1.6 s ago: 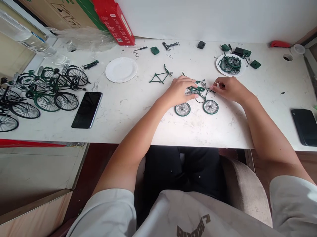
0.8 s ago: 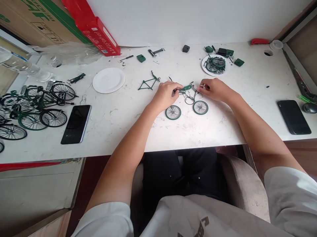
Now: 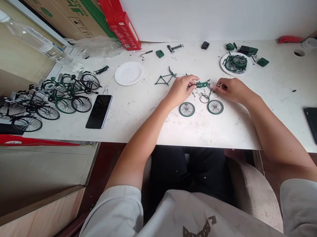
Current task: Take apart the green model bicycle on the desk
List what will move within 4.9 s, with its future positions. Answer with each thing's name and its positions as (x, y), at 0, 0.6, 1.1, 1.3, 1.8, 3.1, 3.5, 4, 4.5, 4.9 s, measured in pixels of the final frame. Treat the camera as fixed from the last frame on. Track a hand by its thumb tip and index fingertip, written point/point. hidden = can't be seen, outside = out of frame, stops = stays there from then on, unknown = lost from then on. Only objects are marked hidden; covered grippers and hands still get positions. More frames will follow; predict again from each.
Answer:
silver model handlebar with dark grips: (210, 85) (210, 85) (210, 85) (210, 85) (210, 85) (210, 85) (210, 85) (210, 85) (208, 84) (211, 74)
left hand: (193, 87)/(199, 82) (195, 91)/(200, 82) (193, 76)/(193, 79) (189, 77)/(187, 78) (181, 66)/(179, 69) (190, 116)/(188, 104) (192, 91)/(188, 89) (174, 78)/(172, 73) (176, 80)/(173, 77) (192, 77)/(187, 78)
right hand: (211, 88)/(216, 91) (213, 88)/(216, 91) (211, 87)/(216, 91) (211, 89)/(216, 91) (212, 87)/(216, 91) (212, 95)/(218, 92) (212, 95)/(218, 92) (211, 86)/(216, 88) (211, 89)/(212, 90) (211, 80)/(212, 81)

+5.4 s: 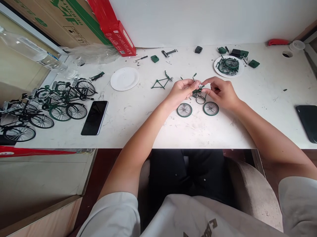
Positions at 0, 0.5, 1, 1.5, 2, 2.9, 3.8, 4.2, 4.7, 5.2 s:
silver model handlebar with dark grips: (196, 80) (189, 79) (188, 77) (190, 77) (191, 78) (195, 82) (198, 85) (198, 85) stops
small silver screwdriver: hidden hidden hidden hidden hidden (218, 88) (218, 88) (219, 88) (221, 80) (215, 83)
left hand: (204, 80)/(197, 88) (201, 75)/(190, 84) (197, 74)/(188, 82) (199, 79)/(190, 83) (199, 82)/(193, 85) (199, 86)/(196, 87) (203, 91)/(198, 90) (202, 91)/(198, 90) (202, 91)/(198, 90) (203, 84)/(199, 89)
right hand: (200, 89)/(201, 84) (207, 92)/(211, 93) (209, 92)/(212, 93) (209, 93)/(213, 96) (214, 91)/(214, 94) (211, 97)/(215, 94) (210, 97)/(214, 95) (210, 97)/(216, 94) (209, 88)/(215, 90) (207, 82)/(206, 84)

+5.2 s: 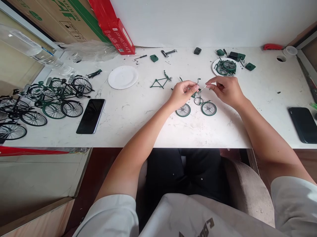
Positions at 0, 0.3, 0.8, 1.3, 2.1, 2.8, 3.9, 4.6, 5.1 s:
silver model handlebar with dark grips: (198, 84) (200, 87) (201, 88) (201, 89) (200, 90) stops
left hand: (202, 85)/(198, 89) (205, 83)/(198, 93) (207, 89)/(200, 95) (204, 92)/(201, 94) (201, 93)/(201, 93) (198, 96)/(200, 94) (202, 87)/(198, 88) (201, 90)/(198, 88) (201, 90)/(197, 88)
right hand: (205, 83)/(205, 85) (203, 86)/(202, 87) (203, 88)/(205, 89) (203, 89)/(205, 89) (201, 91)/(203, 92) (200, 93)/(202, 94) (200, 92)/(203, 95) (199, 93)/(202, 95) (199, 94)/(202, 95)

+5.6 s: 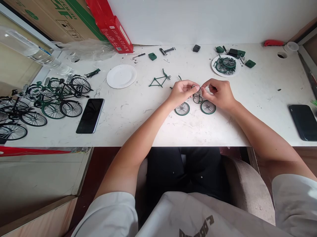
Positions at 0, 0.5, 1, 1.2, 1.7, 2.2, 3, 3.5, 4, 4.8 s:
silver model handlebar with dark grips: (199, 87) (197, 85) (198, 84) (198, 84) (197, 85) (198, 86) (195, 84) (183, 78) stops
left hand: (204, 87)/(198, 87) (200, 86)/(196, 81) (202, 89)/(197, 80) (202, 89)/(198, 80) (200, 91)/(198, 81) (200, 92)/(199, 82) (198, 88)/(195, 79) (188, 77)/(183, 75) stops
right hand: (198, 90)/(203, 91) (198, 89)/(201, 90) (197, 89)/(203, 91) (197, 89)/(203, 91) (198, 90)/(202, 90) (198, 91)/(203, 92) (198, 88)/(201, 91) (203, 91)/(197, 86) (202, 91)/(203, 89) (195, 96)/(194, 93)

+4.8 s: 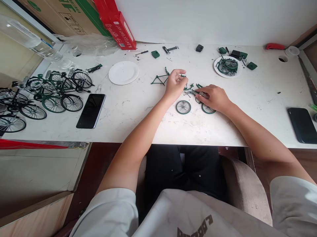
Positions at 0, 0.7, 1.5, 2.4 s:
green model bicycle frame half with chain guard: (200, 93) (199, 88) (205, 86) (208, 84)
left hand: (189, 76)/(185, 74) (190, 77)/(185, 73) (190, 87)/(189, 78) (187, 86)/(188, 78)
right hand: (197, 95)/(196, 93) (201, 91)/(200, 88) (207, 88)/(209, 87) (205, 87)/(206, 87)

